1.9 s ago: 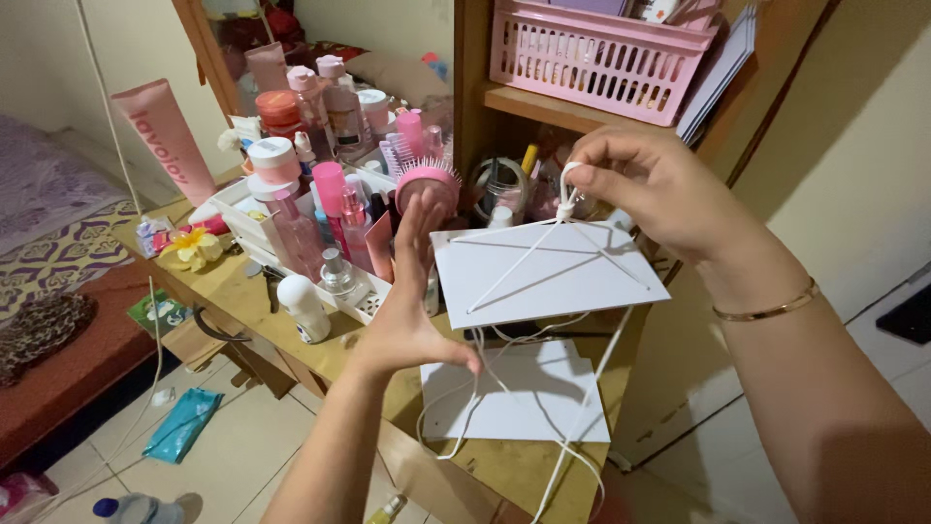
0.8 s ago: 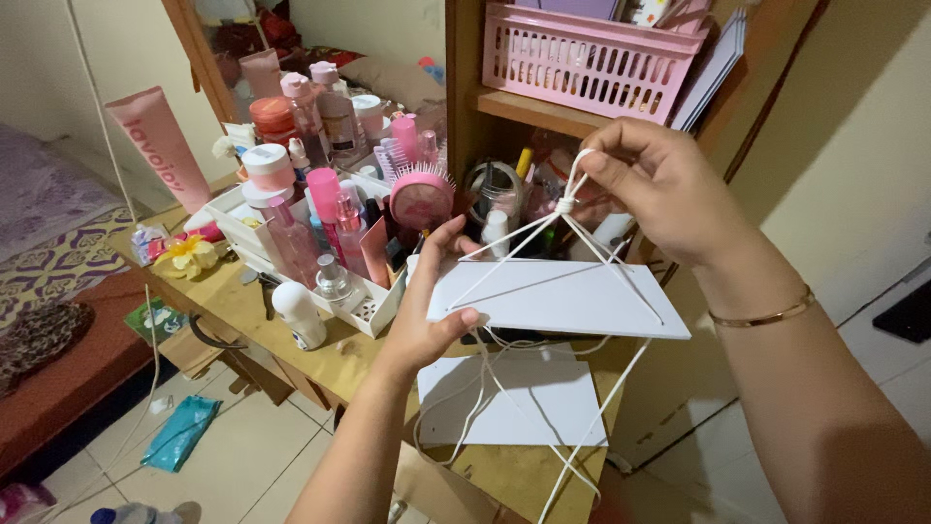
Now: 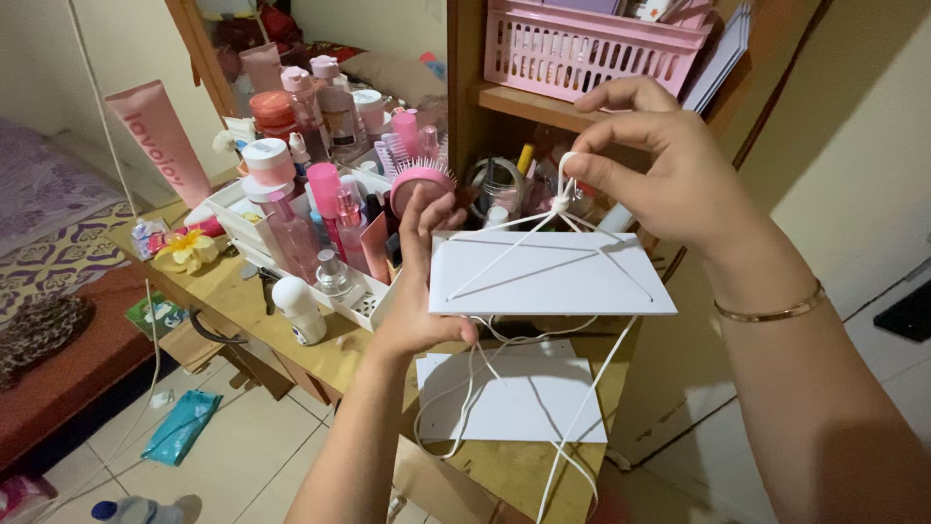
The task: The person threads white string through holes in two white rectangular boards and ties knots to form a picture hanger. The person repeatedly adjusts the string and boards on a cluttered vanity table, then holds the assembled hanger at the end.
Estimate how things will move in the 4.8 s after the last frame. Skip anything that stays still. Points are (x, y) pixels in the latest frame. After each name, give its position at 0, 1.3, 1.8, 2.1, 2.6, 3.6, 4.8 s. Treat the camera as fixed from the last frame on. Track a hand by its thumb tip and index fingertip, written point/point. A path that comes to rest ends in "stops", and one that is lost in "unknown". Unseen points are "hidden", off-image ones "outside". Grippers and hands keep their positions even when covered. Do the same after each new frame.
white board threaded with string: (548, 274) (567, 275) (561, 262) (557, 254) (548, 276) (534, 296) (511, 235)
white string: (560, 204) (585, 174) (578, 164) (582, 169) (565, 193) (555, 203) (501, 211)
left hand: (471, 340)/(417, 190) (503, 285)/(426, 206) (495, 283)/(423, 187) (484, 309)/(416, 181) (486, 347)/(410, 209) (475, 306)/(435, 224) (432, 286)/(386, 193)
right hand: (568, 170)/(578, 166) (587, 113)/(587, 130) (590, 109)/(593, 119) (592, 120)/(598, 126) (571, 151)/(579, 150) (563, 158)/(571, 156) (595, 335)/(580, 305)

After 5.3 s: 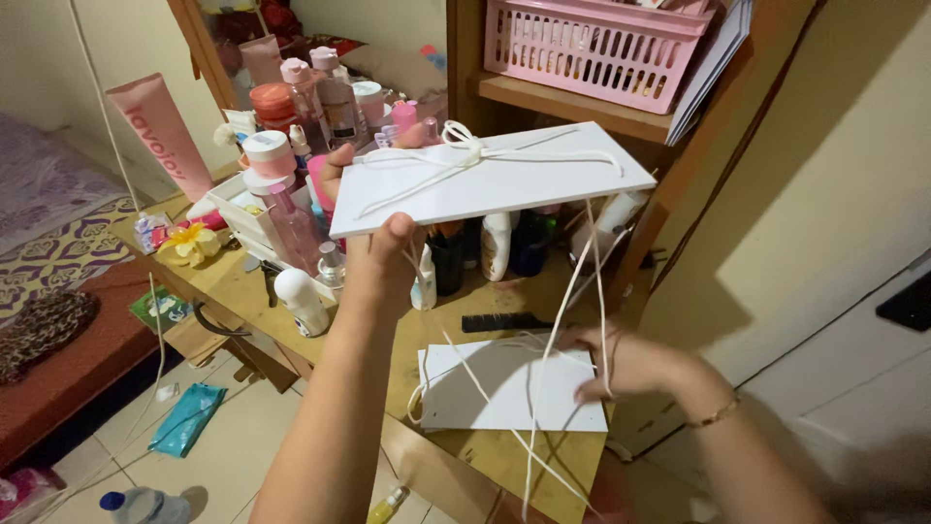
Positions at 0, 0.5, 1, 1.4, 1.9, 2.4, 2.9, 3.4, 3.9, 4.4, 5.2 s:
white board threaded with string: (489, 178) (456, 161) (438, 149) (453, 178) (529, 236) (586, 224) (689, 179) (693, 175) (693, 172) (665, 190) (610, 207)
plain white board with corner holes: (514, 387) (514, 391) (583, 360) (718, 346) (654, 382) (659, 373) (704, 357) (704, 353) (703, 357) (687, 363) (664, 376)
plain white board with corner holes: hidden hidden (503, 389) (503, 389) (503, 389) (518, 383) (503, 384) (511, 392) (434, 312) (425, 299) (401, 326)
white string: (473, 153) (435, 136) (416, 120) (436, 151) (520, 194) (562, 190) (613, 154) (615, 152) (613, 152) (592, 169) (554, 188)
left hand: (400, 221)/(355, 142) (352, 208)/(319, 137) (323, 208)/(288, 131) (360, 228)/(319, 159) (429, 289)/(398, 167) (506, 443)/(513, 326) (472, 448)/(468, 337) (465, 405)/(494, 373) (384, 326)/(401, 301) (392, 304)/(387, 271) (598, 463)/(620, 349)
right hand: (578, 399)/(569, 352) (576, 379)/(573, 359) (637, 283)/(614, 289) (830, 199)/(819, 192) (654, 225)/(645, 183) (716, 214)/(705, 201) (799, 184)/(782, 197) (794, 178)/(779, 199) (793, 181)/(771, 198) (756, 194)/(746, 206) (706, 194)/(691, 202)

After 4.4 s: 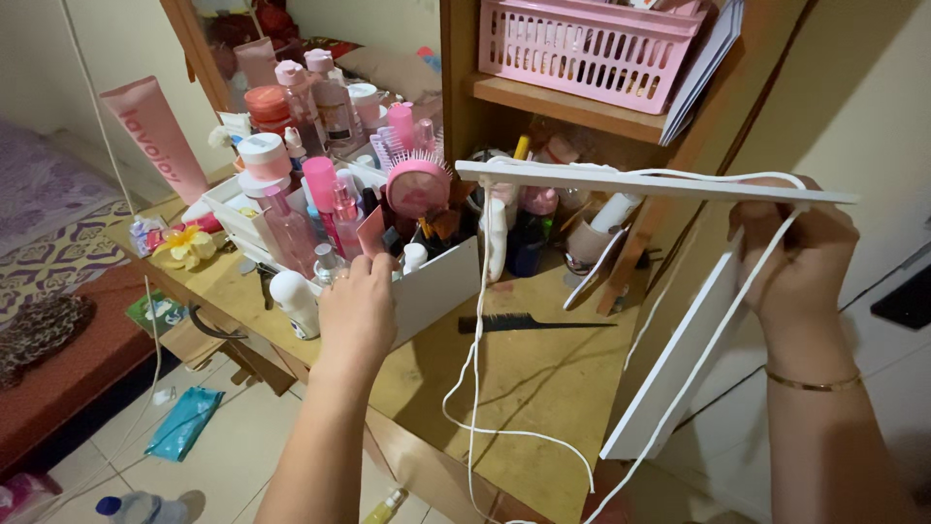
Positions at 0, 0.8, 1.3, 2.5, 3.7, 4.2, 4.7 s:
white board threaded with string: (655, 183) (600, 198) (586, 185) (491, 361) (514, 358) stops
plain white board with corner holes: (676, 352) (653, 359) (671, 362) (619, 413) (691, 203) (646, 425) (650, 387)
plain white board with corner holes: (422, 295) (394, 317) stops
white string: (586, 167) (548, 186) (517, 339) (536, 340) (500, 327) (499, 314) (513, 277)
left hand: (389, 301)/(384, 269) (592, 456)/(614, 345) (644, 509)/(661, 409) (573, 316)/(584, 333) (527, 300)/(537, 299) (525, 251)/(567, 245) (496, 256)/(520, 266)
right hand: (745, 191)/(736, 203) (697, 191)/(682, 199) (692, 181)/(684, 195) (566, 328)/(558, 345) (819, 148)/(817, 139) (567, 294)/(548, 267) (606, 247)/(601, 263)

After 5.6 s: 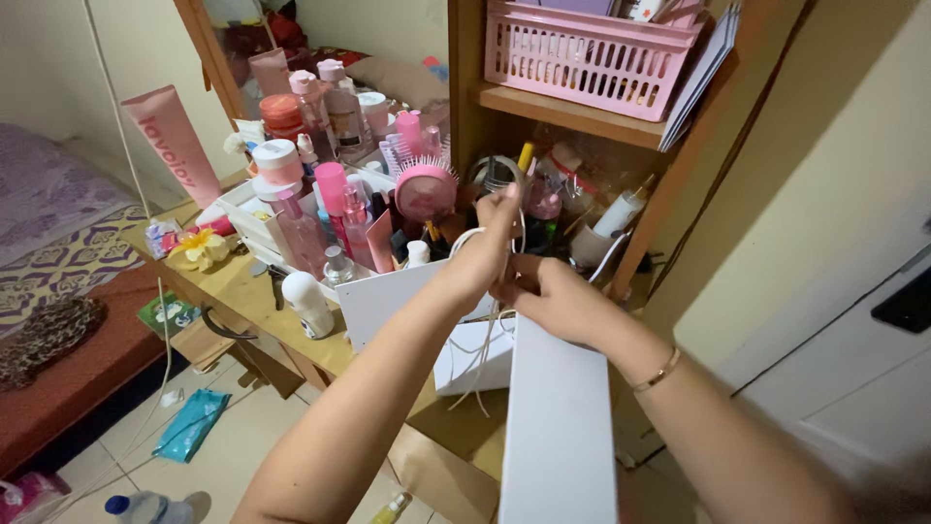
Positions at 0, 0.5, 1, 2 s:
plain white board with corner holes: (560, 422) (683, 376) (696, 369) (573, 324)
white string: (502, 291) (571, 255) (563, 260) (490, 212)
left hand: (511, 192)/(513, 196) (485, 292)/(522, 304) (510, 314)/(527, 291) (522, 115)/(551, 117)
right hand: (498, 295)/(489, 288) (594, 211)/(607, 236) (614, 200)/(615, 227) (616, 195)/(613, 214)

